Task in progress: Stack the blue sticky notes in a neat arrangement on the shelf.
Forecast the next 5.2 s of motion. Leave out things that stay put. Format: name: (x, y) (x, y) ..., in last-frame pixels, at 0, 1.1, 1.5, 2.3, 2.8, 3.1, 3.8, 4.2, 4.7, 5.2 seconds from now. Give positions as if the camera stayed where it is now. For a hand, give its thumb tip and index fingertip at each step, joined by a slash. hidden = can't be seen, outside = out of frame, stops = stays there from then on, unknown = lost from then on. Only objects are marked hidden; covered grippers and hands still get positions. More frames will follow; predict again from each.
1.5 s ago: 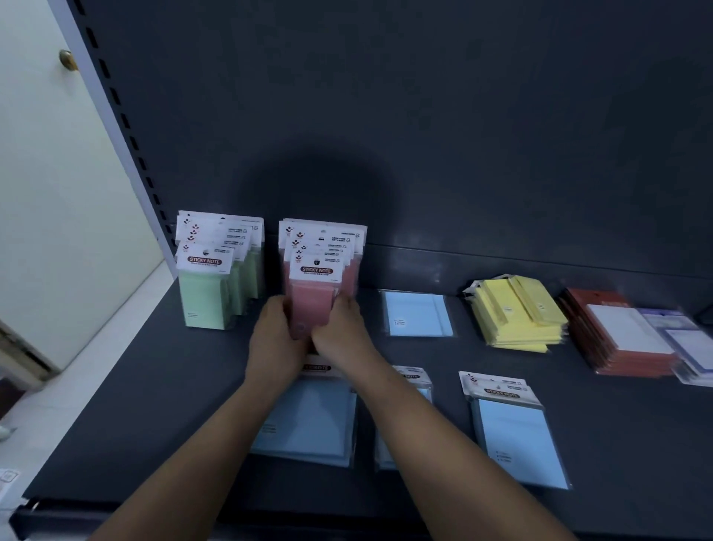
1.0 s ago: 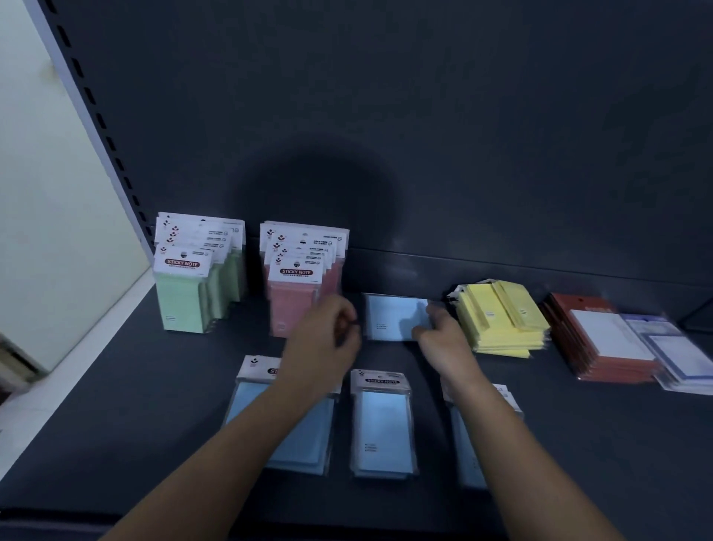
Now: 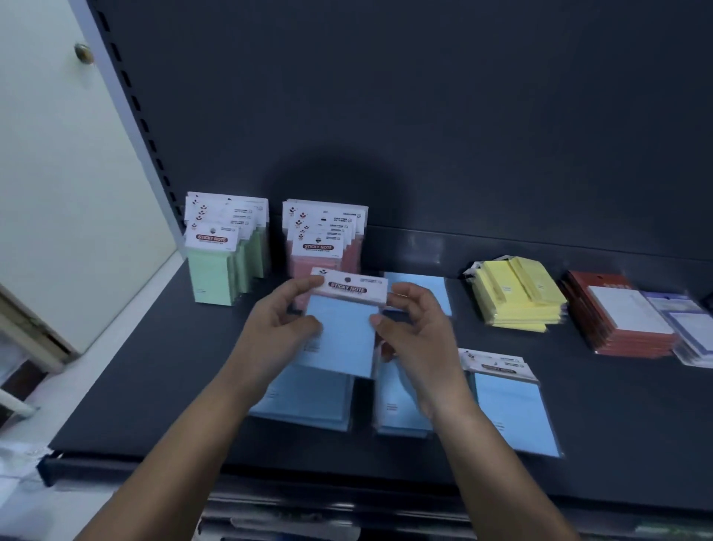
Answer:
square blue sticky note pack: (341, 328) (495, 386) (503, 404) stops
wide blue sticky note pack: (422, 290) (422, 290) (422, 290) (404, 302) (303, 364) (287, 371) (293, 343) (295, 345) (414, 264) (418, 256)
stack of wide blue sticky note packs: (306, 396) (306, 396) (306, 396) (306, 396) (306, 396) (281, 415) (293, 341) (295, 341) (415, 260) (419, 254)
left hand: (320, 319)/(329, 279) (471, 362)/(469, 323) (467, 339)/(456, 301) (364, 304)/(359, 278) (272, 338)/(256, 310) (275, 358)/(260, 330) (275, 344)/(275, 309) (286, 341)/(275, 303) (394, 272)/(382, 231) (404, 267)/(383, 244)
right hand: (372, 316)/(387, 291) (518, 365)/(513, 338) (501, 350)/(501, 318) (429, 302)/(443, 280) (327, 366)/(341, 313) (314, 378)/(334, 329) (328, 339)/(348, 299) (318, 342)/(334, 301) (428, 269)/(448, 234) (432, 274)/(450, 251)

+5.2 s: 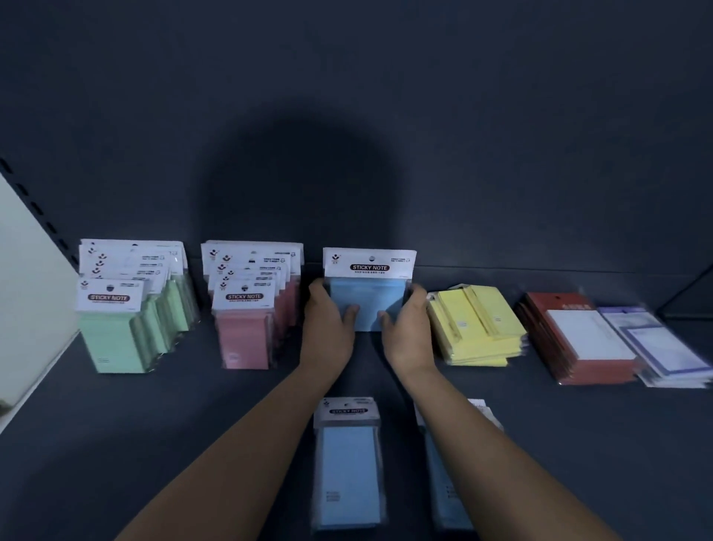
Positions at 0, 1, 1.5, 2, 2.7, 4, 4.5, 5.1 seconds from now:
square blue sticky note pack: (446, 474) (478, 487) (470, 423) (406, 346) (371, 311) (368, 308) hidden hidden
stack of wide blue sticky note packs: (368, 291) (368, 257) stops
stack of square blue sticky note packs: (446, 474) (477, 483) (470, 418) (406, 341) (371, 307) (368, 305) hidden hidden
stack of narrow blue sticky note packs: (349, 464) (349, 464) (349, 464) (349, 464) (349, 464) (370, 396) (373, 332) (370, 336)
left hand: (354, 306)/(329, 280) (450, 436)/(434, 406) (439, 407)/(418, 365) (385, 348)/(385, 313) (354, 337)/(342, 314) (357, 417)/(346, 354) (355, 351)/(341, 296) (304, 362)/(292, 330)
right hand: (385, 311)/(403, 282) (481, 425)/(518, 475) (480, 420)/(496, 387) (412, 355)/(429, 325) (380, 337)/(405, 293) (387, 400)/(400, 365) (384, 343)/(400, 304) (390, 346)/(404, 322)

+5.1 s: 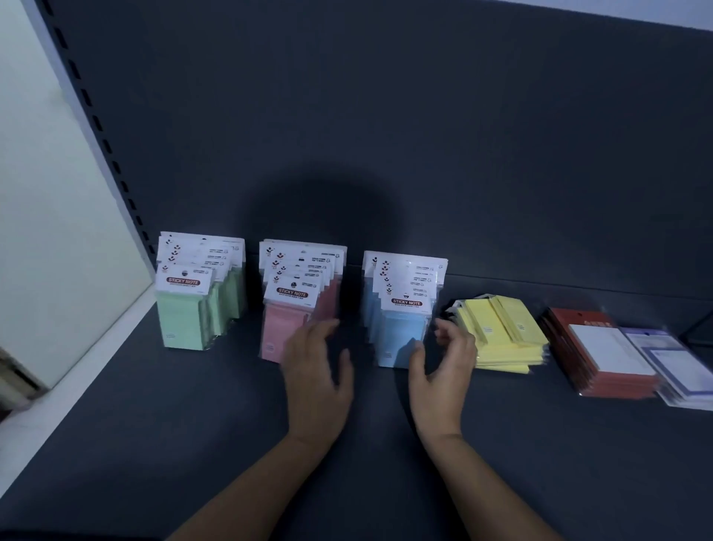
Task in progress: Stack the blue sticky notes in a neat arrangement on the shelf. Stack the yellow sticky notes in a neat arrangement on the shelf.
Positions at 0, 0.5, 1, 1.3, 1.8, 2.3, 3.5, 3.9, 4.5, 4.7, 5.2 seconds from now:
narrow yellow sticky note pack: (519, 320) (519, 320) (519, 320) (519, 320) (537, 326) (526, 329) (416, 428) (422, 449) stops
narrow yellow sticky note pack: (487, 321) (487, 321) (487, 321) (487, 321) (487, 321) (487, 321) (487, 321) (484, 319) (474, 396) (444, 407) (421, 426)
left hand: (342, 350)/(333, 321) (286, 349)/(270, 328) (391, 372)/(398, 357) (487, 363)/(489, 338) (532, 345)/(522, 317) (534, 354)/(517, 317) (412, 397)/(393, 353) (483, 348)/(475, 312) (467, 383)/(458, 367) (428, 387)/(427, 369) (397, 401)/(395, 379)
right hand: (418, 342)/(433, 321) (394, 363)/(389, 344) (456, 379)/(452, 360) (528, 368)/(532, 342) (544, 343)/(546, 315) (552, 349)/(545, 325) (435, 395)/(432, 374) (501, 345)/(508, 316) (485, 368)/(497, 357) (451, 383)/(464, 361) (425, 393)/(433, 361)

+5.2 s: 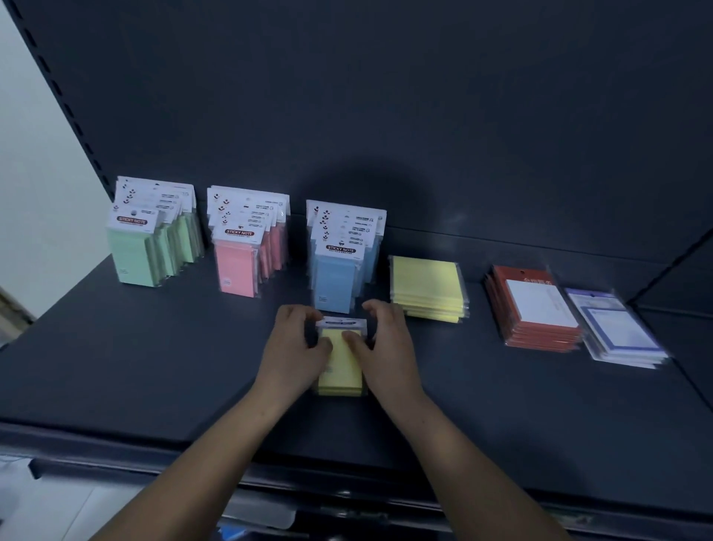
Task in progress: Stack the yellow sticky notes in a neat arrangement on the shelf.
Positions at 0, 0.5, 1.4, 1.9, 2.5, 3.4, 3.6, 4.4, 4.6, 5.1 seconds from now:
wide yellow sticky note pack: (427, 280) (436, 271) (443, 355) (434, 377) (432, 377) hidden hidden hidden hidden hidden
wide yellow sticky note pack: hidden hidden (435, 282) (435, 282) (435, 278) (437, 370) (436, 375) (432, 383) stops
wide yellow sticky note pack: hidden hidden hidden hidden hidden (431, 288) (431, 288) (430, 286) (432, 289) (450, 350)
left hand: (322, 335)/(323, 315) (420, 305)/(424, 272) (414, 338)/(410, 307) (413, 353)/(417, 320) (425, 310)/(426, 286) (410, 340)/(416, 309) (412, 346)/(415, 312) (420, 310)/(417, 281) (424, 309)/(425, 284) (414, 328)/(410, 307)
right hand: (348, 328)/(360, 301) (452, 306)/(452, 281) (466, 338)/(469, 319) (446, 353)/(455, 332) (458, 295)/(456, 288) (455, 356)/(464, 336) (450, 356)/(464, 335) (463, 299)/(473, 285) (466, 301)/(479, 292) (472, 344)/(478, 320)

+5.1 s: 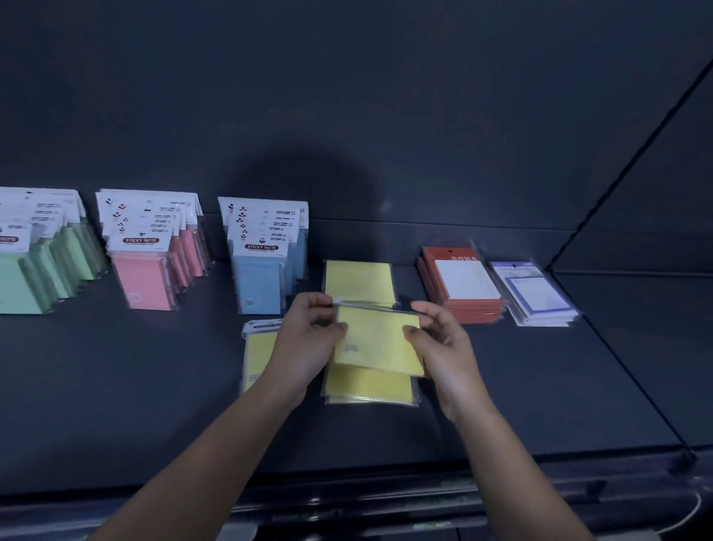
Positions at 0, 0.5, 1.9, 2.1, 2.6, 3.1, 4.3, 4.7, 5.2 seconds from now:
wide yellow sticky note pack: (378, 340) (374, 360) (369, 377) (369, 377) hidden hidden hidden hidden hidden
wide yellow sticky note pack: (359, 281) (359, 281) (370, 329) (372, 359) (374, 362) (374, 365) (374, 365) (380, 362) (377, 357)
square yellow sticky note pack: hidden hidden (361, 281) (361, 281) (361, 281) (360, 273) (500, 366) stops
left hand: (344, 322)/(337, 301) (348, 345)/(345, 314) (344, 324)/(338, 317) (344, 354)/(343, 350) (349, 333)/(348, 306) (360, 276)/(336, 268) (409, 339)/(398, 293) (375, 351)/(345, 311) (364, 343)/(317, 324)
right hand: (403, 329)/(407, 305) (387, 347)/(399, 326) (401, 327)/(411, 314) (399, 355)/(402, 339) (397, 339)/(402, 314) (380, 291)/(384, 274) (512, 359)/(513, 352) (464, 349)/(456, 332) (404, 368)/(408, 339)

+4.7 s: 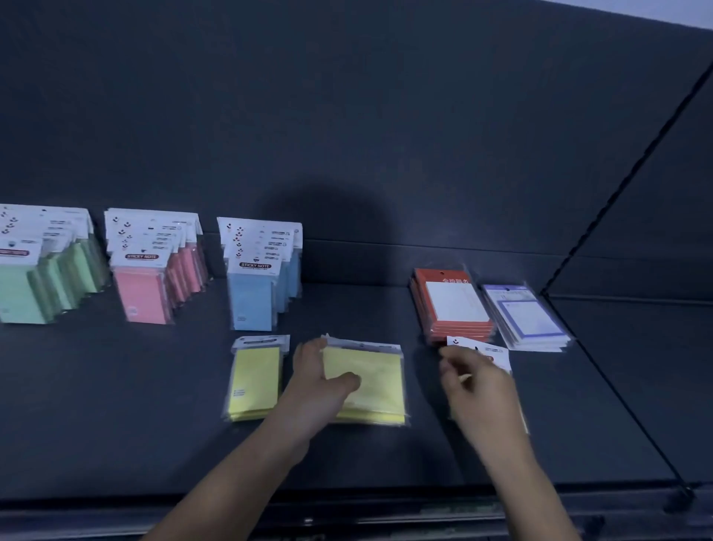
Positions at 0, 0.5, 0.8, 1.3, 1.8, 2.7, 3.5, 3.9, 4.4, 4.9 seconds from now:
wide yellow sticky note pack: (364, 382) (361, 376) (371, 363) (365, 326) (355, 265) stops
square yellow sticky note pack: (483, 374) (483, 374) (483, 374) (483, 374) (483, 374) (483, 374) (412, 345) (361, 294) (357, 282) (357, 285)
left hand: (358, 371)/(332, 330) (347, 362)/(305, 342) (355, 370)/(354, 331) (340, 345)/(336, 304) (339, 294)/(316, 267) (437, 370)/(429, 372) (383, 361)/(396, 321) (337, 318)/(336, 278) (336, 302)/(331, 278) (275, 341)/(276, 313)
right hand: (447, 371)/(441, 353) (388, 388)/(392, 359) (392, 377)/(414, 339) (379, 344)/(394, 313) (370, 288)/(387, 262) (508, 364)/(509, 351) (420, 375)/(425, 340) (376, 318)/(382, 291) (368, 306)/(377, 287) (329, 344)/(317, 344)

